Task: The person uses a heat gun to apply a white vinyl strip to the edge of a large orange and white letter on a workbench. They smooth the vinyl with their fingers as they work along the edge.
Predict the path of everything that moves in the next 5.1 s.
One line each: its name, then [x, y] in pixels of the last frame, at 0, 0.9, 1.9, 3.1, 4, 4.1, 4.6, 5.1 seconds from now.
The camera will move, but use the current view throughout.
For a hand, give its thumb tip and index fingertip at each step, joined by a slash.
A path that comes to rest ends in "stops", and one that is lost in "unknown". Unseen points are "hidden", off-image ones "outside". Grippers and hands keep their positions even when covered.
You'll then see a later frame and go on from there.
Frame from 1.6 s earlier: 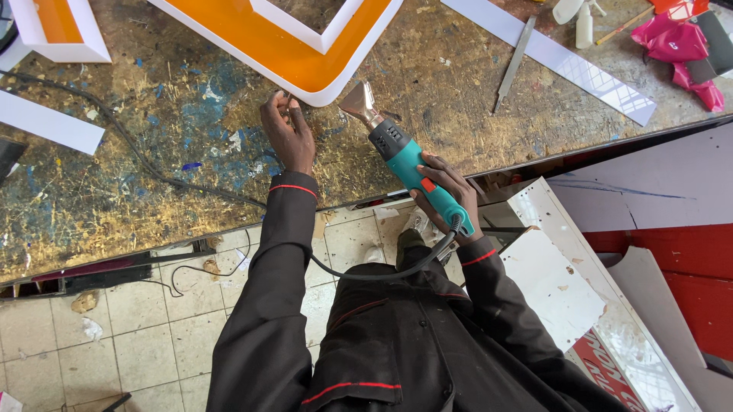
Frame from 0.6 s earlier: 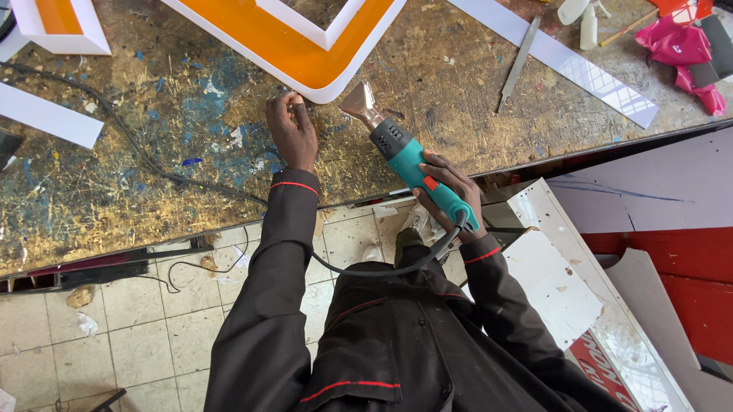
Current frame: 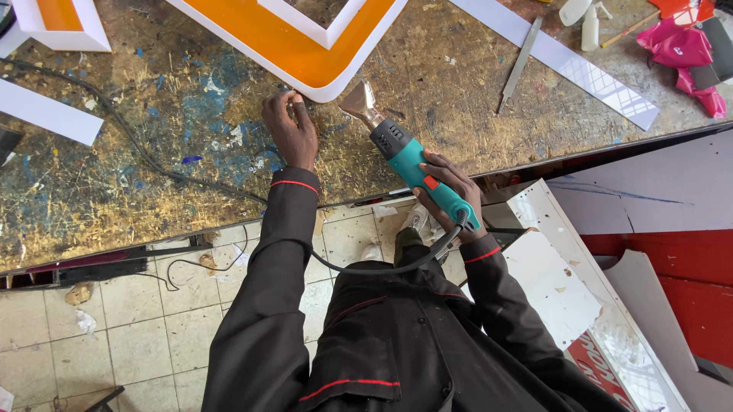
teal heat gun: [409, 161] [409, 162] [410, 161] [419, 158] [419, 158] [416, 155] [410, 163] [432, 149]
left hand: [293, 98]/[294, 94] [292, 98]/[295, 95] [292, 97]/[296, 94] [319, 84]/[318, 73] [338, 65]/[340, 69] [333, 59]/[337, 64] [235, 90]/[239, 85] [222, 64]/[216, 58]
right hand: [416, 188]/[419, 165] [416, 188]/[419, 166] [416, 187]/[419, 165] [415, 180]/[428, 159] [417, 186]/[427, 164] [415, 185]/[426, 164] [414, 196]/[412, 175] [438, 181]/[434, 162]

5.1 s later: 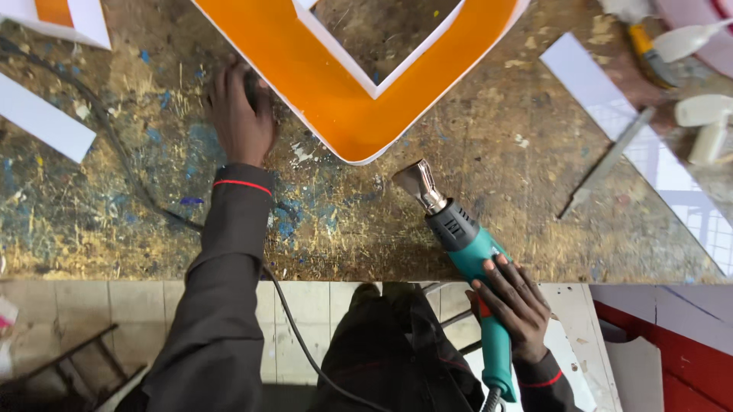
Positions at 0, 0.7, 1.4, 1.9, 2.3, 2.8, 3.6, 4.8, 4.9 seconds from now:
teal heat gun: [475, 255] [489, 242] [490, 235] [480, 232] [458, 250] [407, 269] [378, 278] stops
left hand: [257, 80]/[252, 67] [271, 78]/[257, 57] [278, 72]/[245, 37] [277, 78]/[277, 65] [314, 101]/[293, 84] [315, 95]/[294, 84] [283, 96]/[284, 82] [306, 112]/[298, 96] [304, 114]/[296, 97]
right hand: [471, 294]/[473, 278] [499, 275]/[513, 248] [501, 271]/[515, 244] [488, 268]/[499, 246] [460, 271]/[477, 259] [396, 298]/[417, 279] [365, 304]/[385, 284] stops

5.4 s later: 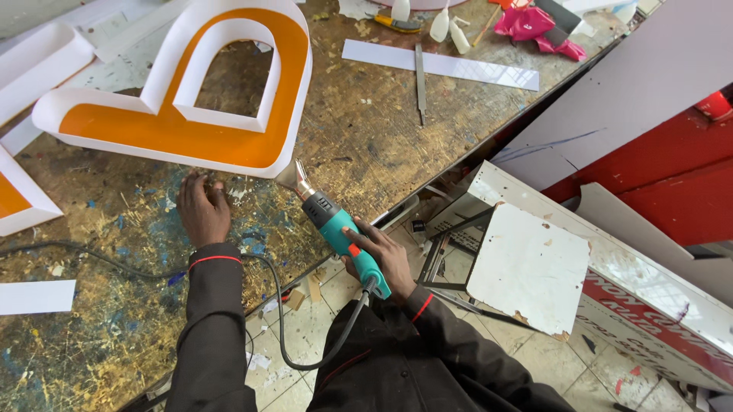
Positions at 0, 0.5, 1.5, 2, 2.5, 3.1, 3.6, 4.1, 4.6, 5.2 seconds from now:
teal heat gun: [338, 231] [339, 231] [339, 230] [354, 218] [378, 185] [420, 144] [413, 144] [421, 148] [423, 156] [424, 146]
large orange and white letter P: [206, 101] [206, 101] [206, 101] [206, 93] [219, 73] [404, 59] stops
left hand: [219, 182]/[206, 176] [218, 185]/[207, 179] [233, 184]/[209, 163] [236, 186]/[208, 161] [237, 178]/[212, 159] [269, 179]/[246, 177] [290, 193]/[262, 194] [306, 209]/[290, 202] [300, 210]/[290, 205] [309, 196]/[292, 192]
right hand: [347, 259]/[345, 230] [348, 260]/[345, 231] [349, 260]/[346, 231] [363, 247]/[361, 222] [391, 207]/[383, 184] [439, 160]/[428, 145] [437, 158]/[425, 141] [439, 158]/[428, 143] [438, 168]/[431, 155] [440, 164]/[433, 149]

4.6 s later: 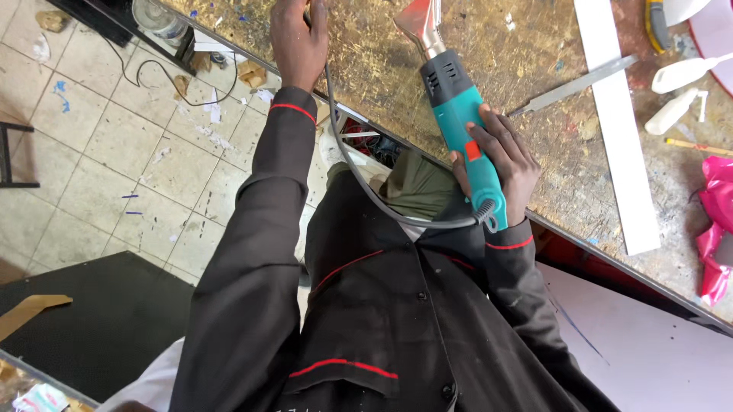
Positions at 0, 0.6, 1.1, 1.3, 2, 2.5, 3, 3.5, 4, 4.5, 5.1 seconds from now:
teal heat gun: [460, 120] [474, 114] [470, 108] [468, 110] [466, 111] [466, 104] [464, 110] [474, 102] [489, 102] [486, 96] [499, 92]
left hand: [320, 3]/outside [347, 9]/outside [349, 10]/outside [348, 10]/outside [355, 2]/outside outside outside outside outside outside outside
right hand: [453, 151]/[466, 129] [460, 149]/[476, 127] [460, 142]/[474, 119] [457, 144]/[469, 120] [457, 149]/[470, 127] [457, 142]/[468, 118] [453, 148]/[465, 125] [461, 142]/[473, 118] [469, 139]/[486, 120] [468, 136]/[485, 115] [478, 129]/[500, 108]

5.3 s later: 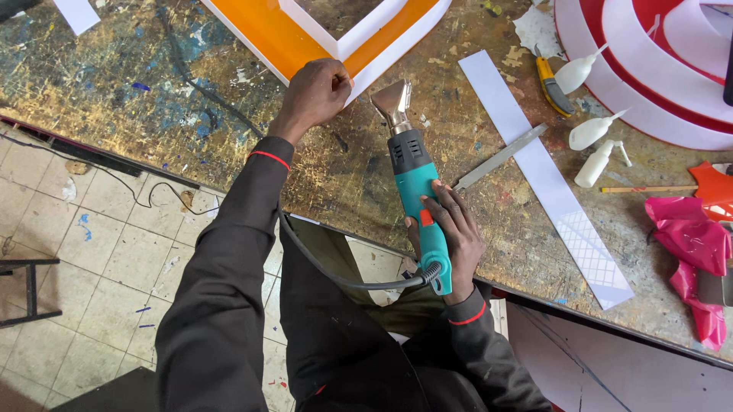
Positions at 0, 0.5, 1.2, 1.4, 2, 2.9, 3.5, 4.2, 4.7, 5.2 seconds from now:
teal heat gun: [418, 187] [419, 185] [428, 170] [435, 171] [426, 171] [423, 168] stops
left hand: [347, 80]/[340, 88] [357, 71]/[340, 81] [271, 97]/[264, 104] [289, 103]/[279, 107] stops
right hand: [408, 219]/[420, 199] [408, 219]/[421, 199] [416, 208]/[428, 186] [429, 206]/[436, 188] [425, 206]/[429, 187] [423, 204]/[427, 186] stops

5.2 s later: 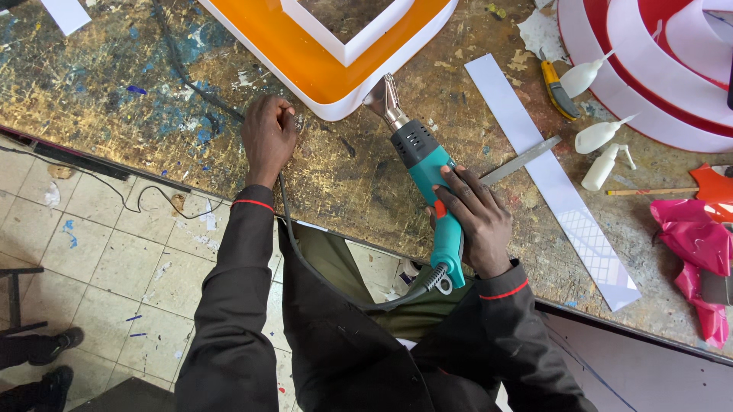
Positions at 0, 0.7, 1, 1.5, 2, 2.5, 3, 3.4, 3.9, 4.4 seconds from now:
teal heat gun: [433, 171] [434, 170] [432, 172] [430, 180] [470, 208] [473, 212] [456, 203] [455, 202] [467, 199] [462, 200]
left hand: [288, 111]/[286, 111] [288, 112]/[286, 111] [286, 111]/[286, 111] [272, 92]/[271, 60] [347, 106]/[332, 92] [388, 95]/[379, 72] [320, 105]/[319, 100] [323, 102]/[327, 102] [315, 100]/[317, 96] [314, 102]/[319, 101]
right hand: [430, 209]/[435, 190] [429, 207]/[434, 188] [428, 207]/[433, 188] [429, 212]/[435, 192] [465, 238]/[476, 219] [466, 243]/[479, 226] [452, 239]/[458, 221] [452, 236]/[457, 219] [457, 228]/[469, 213] [451, 231]/[463, 216]

